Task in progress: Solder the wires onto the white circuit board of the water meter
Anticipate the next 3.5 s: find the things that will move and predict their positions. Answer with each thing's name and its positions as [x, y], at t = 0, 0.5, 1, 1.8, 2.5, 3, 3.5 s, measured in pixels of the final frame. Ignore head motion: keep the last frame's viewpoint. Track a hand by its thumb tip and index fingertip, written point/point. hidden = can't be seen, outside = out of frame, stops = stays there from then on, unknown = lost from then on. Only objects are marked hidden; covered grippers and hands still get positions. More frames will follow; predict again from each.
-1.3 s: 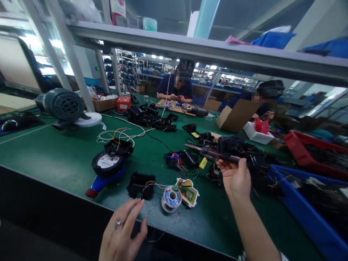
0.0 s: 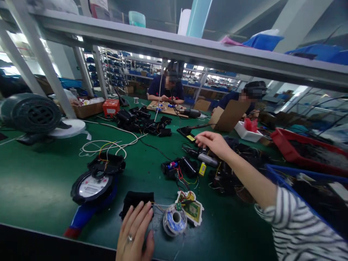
small wired circuit module with black back: [178, 207] [178, 207] [177, 200] [176, 198] [175, 198] [180, 201] [180, 201]
left hand: [147, 225]/[155, 210] [170, 209]/[168, 208] [172, 200]/[174, 204] [172, 197]/[172, 201] [168, 199]/[167, 200] [150, 215]/[152, 203] [126, 245]/[126, 226]
right hand: [196, 138]/[197, 138] [192, 207]/[184, 201] [192, 200]/[180, 200] [182, 204]/[175, 191] [175, 206]/[170, 190] [199, 195]/[195, 184] [202, 200]/[200, 190]

